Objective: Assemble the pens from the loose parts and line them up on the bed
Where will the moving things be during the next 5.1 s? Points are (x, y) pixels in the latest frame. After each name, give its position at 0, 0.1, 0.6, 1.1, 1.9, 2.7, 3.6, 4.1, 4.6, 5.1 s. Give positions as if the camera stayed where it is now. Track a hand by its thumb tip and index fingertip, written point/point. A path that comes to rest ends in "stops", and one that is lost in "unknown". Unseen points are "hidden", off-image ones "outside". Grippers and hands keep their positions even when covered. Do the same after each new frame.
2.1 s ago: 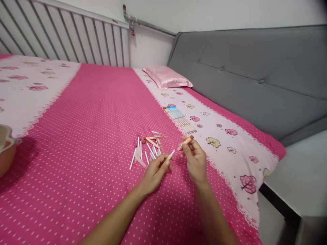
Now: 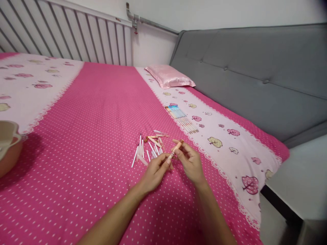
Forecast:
left hand: (171, 160)/(175, 163) (171, 160)/(175, 162) (171, 159)/(175, 162) (171, 159)/(175, 164) (169, 158)/(172, 168) (170, 158)/(174, 168) stops
right hand: (175, 150)/(172, 141) (175, 150)/(172, 142) (173, 152)/(170, 141) (173, 152)/(171, 142) (173, 153)/(171, 141) (171, 154)/(170, 148) (171, 156)/(170, 149) stops

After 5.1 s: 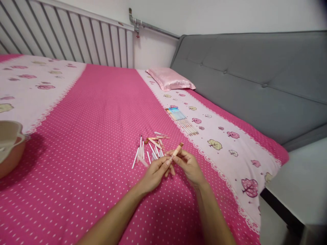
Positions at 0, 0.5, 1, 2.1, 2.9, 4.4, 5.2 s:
peach pen cap with brown top: (178, 149) (178, 148) (178, 150) (176, 150) (175, 153) (171, 143) (162, 149)
pale pink pen body with refill: (169, 162) (169, 162) (169, 163) (169, 163) (168, 165) (176, 164) (174, 160)
left hand: (171, 161)/(175, 171) (171, 160)/(175, 170) (172, 161)/(177, 168) (172, 162)/(175, 171) (174, 165)/(173, 165) (154, 146)/(152, 144) (154, 147)/(154, 151)

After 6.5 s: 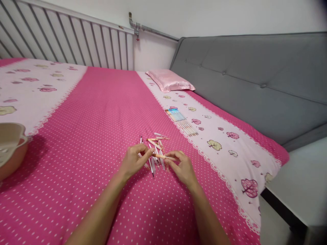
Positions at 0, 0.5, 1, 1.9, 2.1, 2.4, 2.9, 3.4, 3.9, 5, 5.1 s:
peach pen cap with brown top: (159, 156) (159, 153) (161, 152) (159, 148) (157, 149) (143, 141) (142, 141) (144, 140) (172, 143) (185, 145) (185, 145)
pale pink pen body with refill: (173, 159) (173, 159) (174, 160) (168, 159) (165, 159) (159, 153) (158, 154) (159, 152) (185, 159) (196, 164) (196, 164)
left hand: (154, 149)/(151, 159) (152, 146)/(152, 151) (159, 151)/(159, 145) (166, 155)/(165, 153) (164, 153)/(162, 154) (152, 145)/(150, 145) (151, 144)/(149, 144) (153, 145)/(152, 144) (159, 155)/(159, 152) (158, 158)/(160, 157) (158, 158)/(160, 157)
right hand: (167, 159)/(165, 156) (167, 158)/(166, 155) (168, 157)/(167, 155) (166, 156)/(165, 155) (163, 158)/(163, 155) (163, 161)/(163, 153) (164, 159)/(162, 157) (166, 157)/(164, 157) (189, 166)/(187, 164) (201, 172)/(199, 170) (201, 172)/(199, 170)

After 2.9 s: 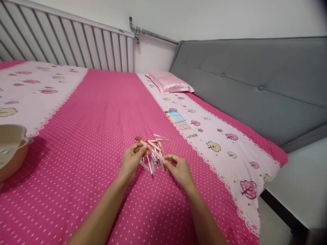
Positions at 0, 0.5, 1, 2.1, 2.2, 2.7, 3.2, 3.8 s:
peach pen cap with brown top: (142, 142) (143, 141) (171, 144) (184, 147) (185, 147) (184, 147) (189, 145) (193, 142)
pale pink pen body with refill: (157, 155) (159, 154) (184, 160) (195, 166) (195, 166) (193, 166) (195, 164) (195, 160)
left hand: (150, 146)/(148, 146) (153, 147)/(152, 145) (158, 156)/(159, 153) (158, 159)/(159, 158) (158, 159)/(160, 159) (158, 160)/(159, 161) stops
right hand: (164, 160)/(162, 158) (165, 158)/(163, 158) (188, 167)/(187, 165) (200, 173)/(198, 171) (200, 173)/(198, 171) (196, 174)/(195, 171) (198, 171)/(194, 172) (193, 163)/(194, 164)

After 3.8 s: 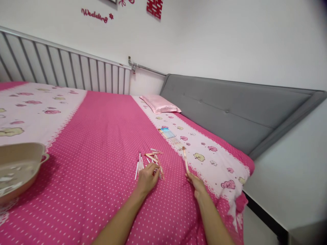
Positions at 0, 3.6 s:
peach pen cap with brown top: (184, 153) (159, 130)
pale pink pen body with refill: (187, 168) (163, 136)
right hand: (186, 171)/(187, 173) (165, 138)/(165, 140)

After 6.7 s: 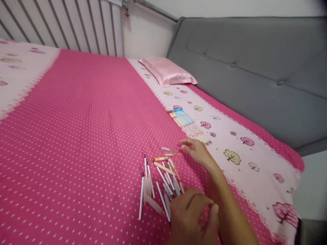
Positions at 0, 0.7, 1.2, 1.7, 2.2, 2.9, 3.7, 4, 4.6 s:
translucent peach pen barrel: (165, 169) (165, 169) (165, 169) (165, 169) (162, 168) (150, 158) (128, 159) (144, 158) (164, 165)
left hand: (210, 206)/(214, 205) (149, 166)/(144, 164) (151, 169)/(147, 166) (151, 169)/(146, 166) (149, 167)/(144, 166) (157, 164)/(157, 156) (138, 163)/(137, 159) (153, 162)/(151, 159) (168, 168)/(167, 164)
right hand: (183, 146)/(178, 142) (173, 159)/(172, 155) (174, 157)/(172, 155) (177, 156)/(176, 155) (169, 173)/(170, 170) (156, 166)/(156, 161) (160, 182)/(153, 181) (157, 173)/(152, 175) (214, 134)/(220, 123)

